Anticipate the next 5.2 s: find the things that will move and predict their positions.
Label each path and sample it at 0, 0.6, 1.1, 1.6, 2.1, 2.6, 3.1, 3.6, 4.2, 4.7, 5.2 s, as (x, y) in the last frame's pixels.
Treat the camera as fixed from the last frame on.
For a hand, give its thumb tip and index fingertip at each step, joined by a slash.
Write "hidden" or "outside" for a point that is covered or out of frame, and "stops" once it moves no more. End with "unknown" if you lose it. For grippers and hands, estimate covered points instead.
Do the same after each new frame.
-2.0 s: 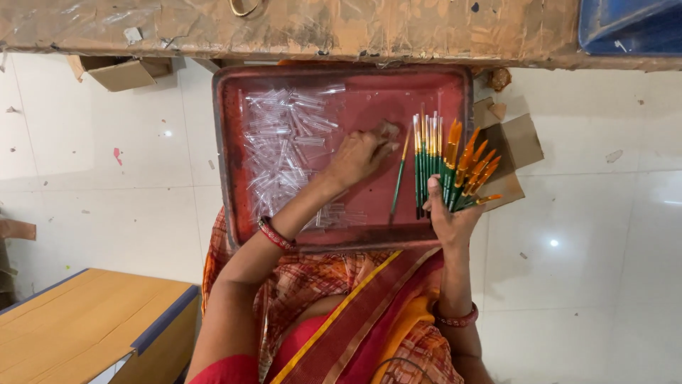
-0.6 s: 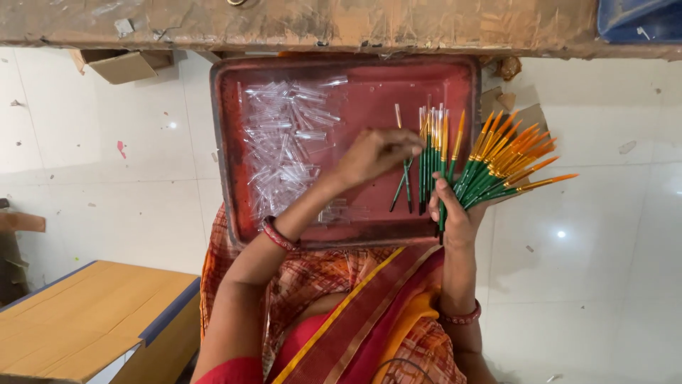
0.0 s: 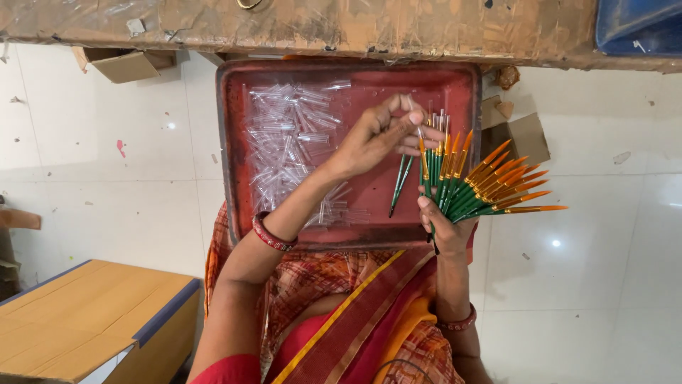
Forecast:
bunch of green paintbrushes: (474, 192) (462, 163) (437, 170) (464, 180) (465, 188) (437, 155) (459, 162) (465, 161) (449, 170) (456, 177) (467, 166)
thin green paintbrush: (401, 171) (423, 178) hidden hidden hidden hidden hidden hidden hidden hidden hidden
clear plastic brush cap: hidden hidden hidden hidden hidden hidden hidden hidden (370, 106) (391, 107) (416, 119)
left hand: (412, 118)/(424, 121) (426, 175)/(421, 152) (324, 139)/(322, 136) (398, 138)/(403, 125) (406, 124)/(418, 127) (371, 121)/(376, 114) (331, 121)/(333, 118) (364, 120)/(367, 113) (367, 107)/(373, 105) (379, 90)/(393, 89) (412, 128)/(423, 123)
right hand: (424, 196)/(430, 187) (437, 166)/(449, 162) (404, 186)/(402, 182) (421, 191)/(426, 180) (417, 196)/(429, 186) (434, 167)/(447, 158) (426, 172)/(425, 166) (428, 173)/(429, 165) (414, 182)/(414, 176) (414, 187)/(416, 179) (424, 183)/(414, 177)

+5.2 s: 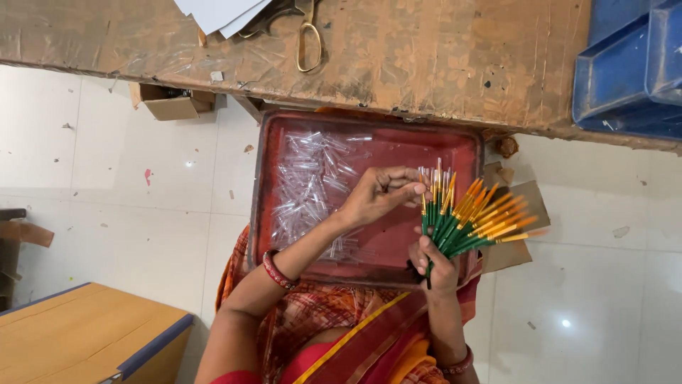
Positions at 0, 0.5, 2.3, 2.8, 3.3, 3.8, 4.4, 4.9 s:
bunch of green paintbrushes: (465, 226) (477, 222) hidden hidden (483, 167) (475, 189) (468, 195) (472, 182)
left hand: (419, 188)/(428, 185) (415, 192)/(416, 190) (406, 172)/(405, 161) (408, 193)/(403, 184) (408, 189)/(412, 183) (372, 173)/(369, 166) (373, 167)/(364, 154) (368, 160)/(369, 150)
right hand: (426, 237)/(417, 232) (443, 223)/(446, 213) unknown

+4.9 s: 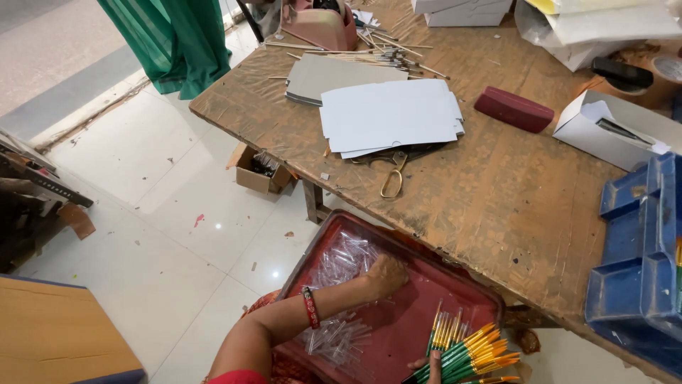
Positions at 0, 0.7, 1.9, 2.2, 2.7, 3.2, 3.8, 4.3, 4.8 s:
bunch of green paintbrushes: (469, 357) (496, 371) outside outside (478, 382) outside (448, 365) (457, 377) (469, 375)
clear plastic brush cap: hidden hidden (451, 296) (448, 302) (433, 310) hidden hidden hidden hidden
left hand: (391, 283)/(395, 275) (383, 281)/(386, 275) (446, 301)/(456, 306) (445, 299)/(457, 304) (425, 333)/(424, 327) (439, 304)/(451, 311) (388, 289)/(389, 287) (361, 290)/(363, 291) (371, 291)/(372, 291)
right hand: (438, 356)/(432, 359) (469, 359)/(471, 358) outside outside (457, 374)/(463, 373) outside/(429, 383) (438, 367)/(453, 366) (435, 369)/(435, 365) (440, 367)/(437, 360)

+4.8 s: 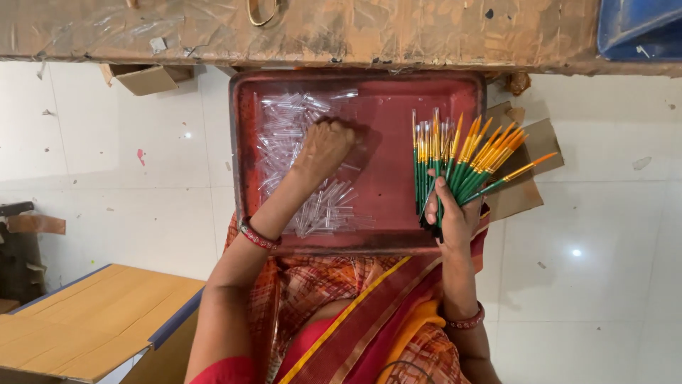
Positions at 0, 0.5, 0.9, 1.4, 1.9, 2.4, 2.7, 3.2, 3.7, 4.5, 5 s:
bunch of green paintbrushes: (475, 171) (464, 198) (437, 188) (468, 189) (452, 190) (478, 176) (464, 189) (455, 189) (456, 173) (471, 194) (446, 181)
left hand: (340, 138)/(342, 137) (399, 115)/(415, 110) (413, 145)/(416, 145) (409, 139)/(423, 136) (416, 155)/(415, 160) (368, 152)/(365, 147) (403, 134)/(415, 120) (419, 154)/(417, 157) (337, 121)/(342, 118) (407, 124)/(428, 120) (420, 148)/(420, 141)
right hand: (441, 181)/(436, 173) (424, 204)/(431, 193) (424, 190)/(430, 191) (433, 196)/(437, 190) (422, 194)/(427, 187) (450, 181)/(450, 177) (425, 200)/(431, 188) (422, 191)/(429, 185) (435, 177)/(446, 174) (426, 201)/(428, 194) (435, 179)/(444, 172)

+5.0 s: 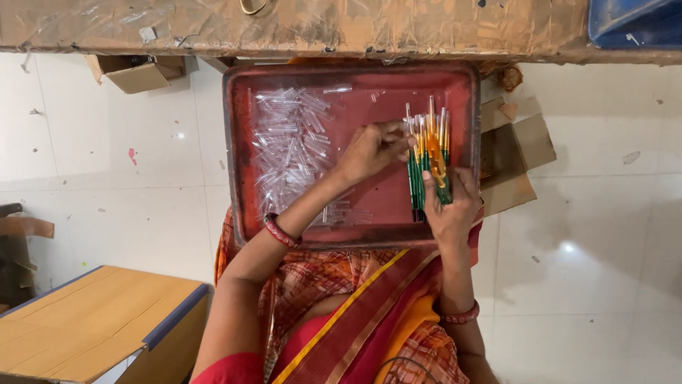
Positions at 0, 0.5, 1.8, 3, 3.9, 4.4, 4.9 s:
bunch of green paintbrushes: (438, 176) (460, 184) (463, 158) (450, 179) (450, 172) (444, 179) (448, 180)
left hand: (411, 144)/(410, 136) (402, 121)/(421, 116) (343, 112)/(345, 112) (389, 114)/(407, 111) (423, 164)/(427, 151) (398, 128)/(412, 122) (413, 150)/(417, 155)
right hand: (427, 174)/(435, 166) (424, 192)/(422, 187) (438, 171)/(440, 164) (413, 196)/(413, 190) (419, 181)/(420, 183) (418, 191)/(413, 185) (418, 191)/(414, 182)

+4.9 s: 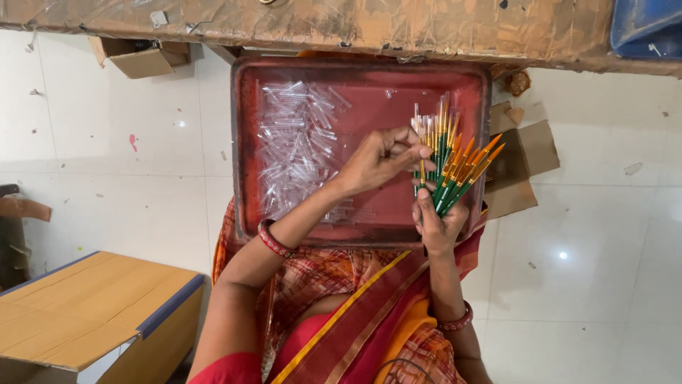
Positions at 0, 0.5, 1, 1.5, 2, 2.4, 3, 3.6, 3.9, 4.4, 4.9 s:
bunch of green paintbrushes: (454, 181) (430, 173) (449, 168) (459, 174) (475, 165) (487, 172) (493, 168) (456, 192) (454, 190) (474, 167) (460, 188)
left hand: (422, 149)/(424, 155) (408, 132)/(413, 132) (411, 128)/(420, 127) (326, 62)/(322, 52) (324, 107)/(325, 106) (331, 106)/(330, 101) (323, 111)/(323, 111) (390, 108)/(406, 103) (404, 126)/(414, 121) (401, 147)/(400, 141) (401, 122)/(417, 121)
right hand: (423, 191)/(419, 182) (418, 178)/(422, 178) (427, 178)/(420, 171) (433, 178)/(430, 173) (448, 174)/(440, 171) (466, 176)/(454, 169) (468, 176)/(456, 169) (417, 199)/(423, 195) (417, 196)/(425, 193) (453, 178)/(450, 171) (423, 199)/(423, 196)

